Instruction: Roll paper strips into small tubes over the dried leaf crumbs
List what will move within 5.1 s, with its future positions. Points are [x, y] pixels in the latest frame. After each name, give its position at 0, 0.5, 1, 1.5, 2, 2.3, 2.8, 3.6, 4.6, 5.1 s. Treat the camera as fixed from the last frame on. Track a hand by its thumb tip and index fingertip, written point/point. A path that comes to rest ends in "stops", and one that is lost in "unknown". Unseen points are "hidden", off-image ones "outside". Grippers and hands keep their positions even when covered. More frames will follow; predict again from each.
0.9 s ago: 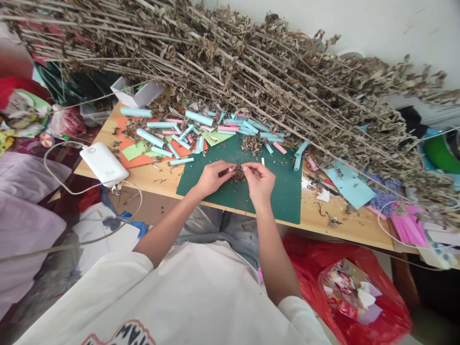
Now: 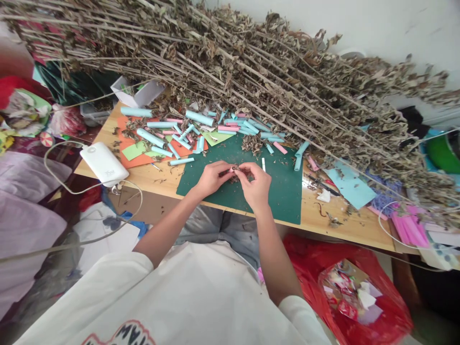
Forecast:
thin white rod: [264, 167] [264, 167] [264, 167] [264, 167] [264, 167] [262, 168] [269, 166] [243, 166] [238, 165] [238, 164]
right hand: [237, 169]/[237, 167] [239, 171]/[237, 166] [230, 173]/[231, 170] [237, 170]/[234, 171] [247, 169]/[243, 165] [265, 177]/[265, 176] [260, 168]/[261, 166] [240, 168]/[237, 168] [236, 166]/[233, 167] [235, 166]/[230, 167]

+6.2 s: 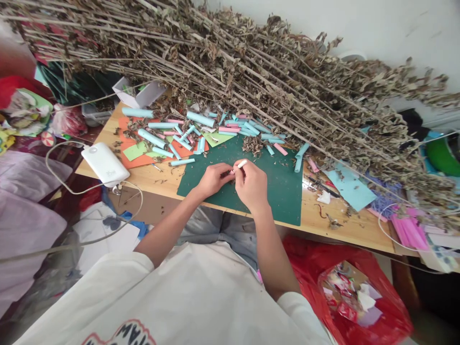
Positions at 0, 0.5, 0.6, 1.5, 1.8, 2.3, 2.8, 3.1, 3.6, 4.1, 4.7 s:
thin white rod: [241, 165] [246, 165] [244, 164] [244, 164] [247, 164] [248, 163] [248, 163] [245, 163] [248, 161] [246, 161] [266, 174]
right hand: [237, 167]/[233, 169] [238, 166]/[235, 168] [237, 167]/[234, 169] [237, 166]/[232, 169] [238, 165]/[234, 168] [240, 165]/[235, 168] [238, 165]/[234, 168] [236, 166]/[232, 169] [238, 165]/[233, 168] [237, 166]/[232, 168] [263, 180]/[259, 172]

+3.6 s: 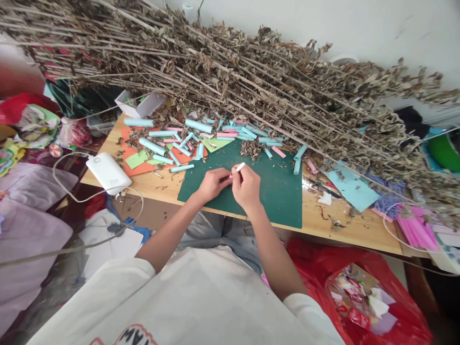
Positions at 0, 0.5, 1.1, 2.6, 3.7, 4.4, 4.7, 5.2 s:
thin white rod: [239, 168] [238, 167] [260, 178] [251, 168] stops
left hand: [234, 179]/[231, 181] [235, 179]/[231, 182] [235, 182]/[236, 177] [230, 173]/[232, 166] [231, 177]/[234, 172] stops
right hand: [235, 169]/[231, 172] [234, 170]/[230, 172] [261, 183]/[257, 176] [236, 186]/[235, 184] [236, 177]/[233, 178] [235, 172]/[232, 174] [237, 175]/[232, 171] [233, 176]/[230, 175]

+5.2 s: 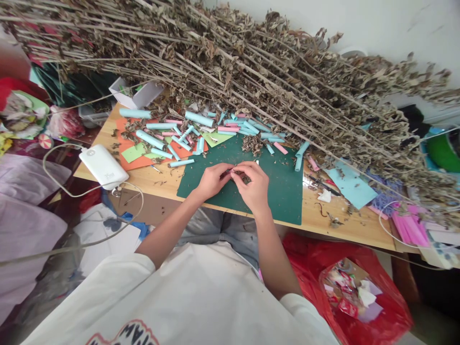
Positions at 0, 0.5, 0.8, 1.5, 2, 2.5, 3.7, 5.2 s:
thin white rod: [257, 163] [257, 163] [257, 163] [257, 163] [257, 163] [257, 175] [253, 178] [237, 163]
right hand: [235, 172]/[232, 171] [236, 170]/[237, 165] [234, 172]/[233, 172] [234, 170]/[233, 172] [236, 173]/[233, 171] [255, 184]/[260, 184] [262, 187]/[261, 182] [236, 159]/[233, 163]

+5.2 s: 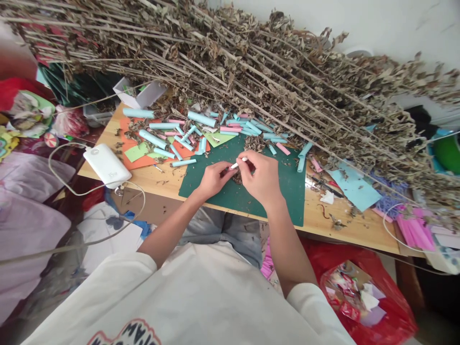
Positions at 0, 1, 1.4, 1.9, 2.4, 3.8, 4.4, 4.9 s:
thin white rod: [239, 163] [237, 160] [238, 160] [239, 161] [237, 160] [265, 170] stops
right hand: [238, 159]/[235, 163] [235, 154]/[233, 159] [238, 155]/[234, 160] [239, 156]/[234, 161] [236, 155]/[232, 160] [243, 172]/[239, 172] [236, 168]/[232, 168] [233, 171]/[229, 169]

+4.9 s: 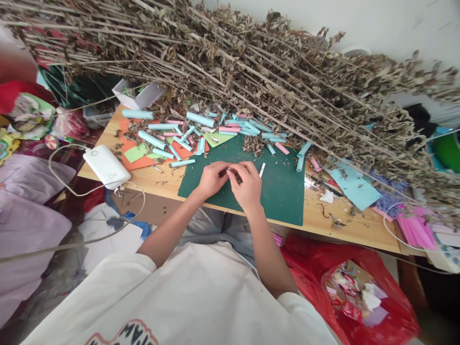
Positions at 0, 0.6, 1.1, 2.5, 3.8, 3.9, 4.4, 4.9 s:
right hand: [232, 172]/[229, 170] [232, 170]/[231, 169] [232, 166]/[232, 166] [252, 174]/[248, 175] [233, 171]/[232, 165] [237, 169]/[236, 163] [235, 171]/[231, 167] [227, 171]/[224, 162]

